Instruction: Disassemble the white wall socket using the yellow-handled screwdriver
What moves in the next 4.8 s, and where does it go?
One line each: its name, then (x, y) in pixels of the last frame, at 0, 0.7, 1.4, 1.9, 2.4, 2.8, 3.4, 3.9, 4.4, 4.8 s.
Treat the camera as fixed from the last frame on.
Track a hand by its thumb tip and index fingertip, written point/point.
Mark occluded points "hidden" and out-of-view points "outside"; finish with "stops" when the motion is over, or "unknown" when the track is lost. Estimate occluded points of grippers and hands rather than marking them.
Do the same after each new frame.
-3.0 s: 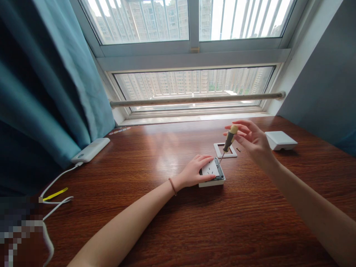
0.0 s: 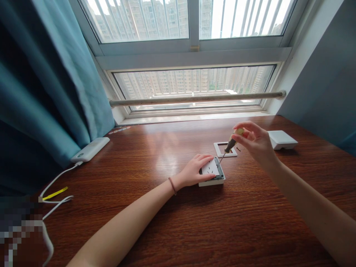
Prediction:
yellow-handled screwdriver: (231, 144) (230, 142) (230, 142) (229, 141) (229, 141) (229, 140) (231, 136) (229, 157) (225, 158) (228, 152)
right hand: (232, 137)/(235, 128) (234, 135)/(235, 122) (237, 133)/(234, 126) (235, 134)/(233, 125) (234, 135)/(233, 126) (235, 133)/(233, 124) (238, 134)/(238, 121) (224, 165)/(220, 166) (219, 168)/(219, 167) (219, 158)/(220, 159)

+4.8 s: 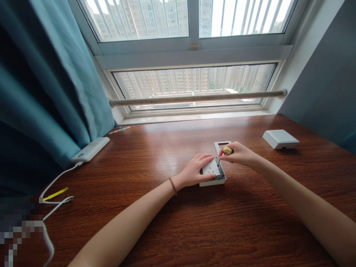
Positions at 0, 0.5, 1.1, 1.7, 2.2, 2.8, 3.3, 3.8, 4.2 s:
yellow-handled screwdriver: (229, 151) (248, 140) (241, 143) (240, 159) (231, 179) (229, 177) (229, 177) (228, 178) (229, 181)
small screws: (240, 149) (240, 149) (238, 147) hidden hidden (209, 161) (206, 157) (204, 155) hidden
left hand: (216, 178)/(217, 158) (216, 177)/(217, 158) (216, 177)/(217, 157) (217, 173)/(211, 149) (217, 168)/(214, 164) (212, 165)/(214, 155) (213, 165)/(216, 165) (202, 155)/(206, 155) (163, 147)/(163, 147)
right hand: (220, 158)/(221, 159) (244, 145)/(247, 148) (238, 146)/(239, 147) (222, 149)/(224, 151) (212, 161)/(216, 162) (210, 160)/(211, 158) (210, 161)/(212, 162) (211, 159)/(212, 155) (211, 160)/(212, 160)

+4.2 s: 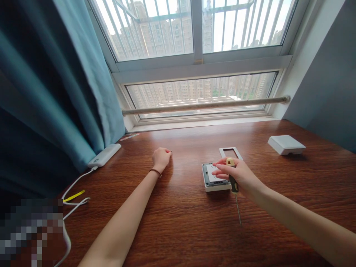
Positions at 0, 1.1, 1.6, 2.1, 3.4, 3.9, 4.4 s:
yellow-handled screwdriver: (234, 185) (236, 184) (245, 172) (260, 160) (255, 166) (254, 166) (262, 200)
left hand: (171, 152)/(170, 152) (172, 151)/(169, 153) (204, 198)/(205, 194) (213, 187)/(205, 162) (219, 190)/(212, 163) (219, 188)/(211, 164) (223, 196)/(209, 169)
right hand: (216, 164)/(218, 165) (218, 164)/(219, 165) (235, 149)/(239, 158) (267, 147)/(266, 156) (262, 152)/(258, 163) (263, 151)/(259, 162) (236, 172)/(234, 179)

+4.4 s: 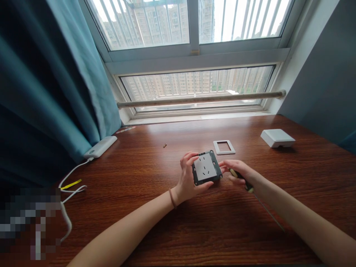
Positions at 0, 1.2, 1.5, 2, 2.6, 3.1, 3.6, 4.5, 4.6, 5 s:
yellow-handled screwdriver: (247, 185) (242, 179) (242, 178) (243, 198) (245, 185) (236, 183) (235, 185) (257, 154) (259, 152) (257, 150)
grey and white socket module: (206, 168) (228, 146) (227, 146) (219, 176) (226, 152) (220, 156) (215, 159) (201, 158) (202, 159) (205, 165)
white socket back box: hidden (207, 159) (212, 163) (208, 153) (136, 134) (135, 143) (139, 140) (136, 141) stops
left hand: (212, 183)/(200, 158) (194, 155)/(205, 153) (199, 162)/(195, 154) (195, 157)/(222, 169) (145, 135)/(125, 131) (142, 142)/(123, 138) (150, 139)/(130, 131) (200, 162)/(197, 155) (200, 163)/(197, 156) (204, 167)/(200, 159)
right hand: (225, 161)/(224, 168) (232, 154)/(224, 149) (231, 155)/(225, 152) (227, 181)/(223, 178) (232, 157)/(228, 157) (227, 159)/(223, 161) (221, 162)/(222, 167) (249, 150)/(247, 150) (254, 149)/(251, 148) (255, 149)/(253, 148)

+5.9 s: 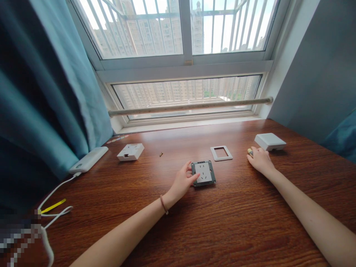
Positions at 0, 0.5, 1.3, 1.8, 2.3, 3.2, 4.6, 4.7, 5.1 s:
yellow-handled screwdriver: (252, 154) (258, 160) stops
grey and white socket module: (204, 173) (203, 172) (201, 171) (202, 172) (204, 172) (203, 166) (149, 148) stops
white faceplate frame: (221, 153) (220, 153) (201, 171) (202, 172) (204, 172) (203, 166) (149, 148) stops
left hand: (201, 174)/(193, 161) (200, 174)/(197, 165) (196, 167)/(199, 168) (197, 169)/(198, 168) (198, 169)/(197, 168) (197, 169)/(198, 167) (145, 153)/(143, 151) stops
right hand: (248, 154)/(251, 149) (226, 161)/(222, 159) (209, 181)/(203, 180) (215, 173)/(213, 167) (214, 173)/(210, 171) (215, 171)/(212, 168) (215, 173)/(213, 171) stops

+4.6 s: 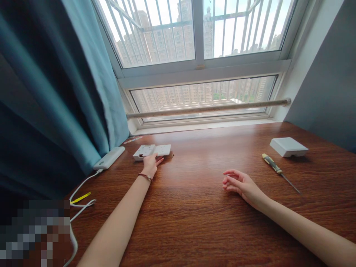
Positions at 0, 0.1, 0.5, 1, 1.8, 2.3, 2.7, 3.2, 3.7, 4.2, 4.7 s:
white wall switch box: (289, 147) (289, 147) (289, 147) (289, 147) (289, 147) (289, 147) (289, 147) (289, 147) (291, 142) (222, 169) (218, 170)
right hand: (227, 177)/(226, 175) (227, 177)/(225, 175) (227, 177)/(225, 175) (227, 177)/(225, 176) (228, 177)/(225, 176) (226, 181)/(235, 192) (241, 164)/(238, 165) (280, 154)/(317, 143) (279, 149)/(311, 138) (224, 185)/(237, 162) (234, 183)/(234, 168)

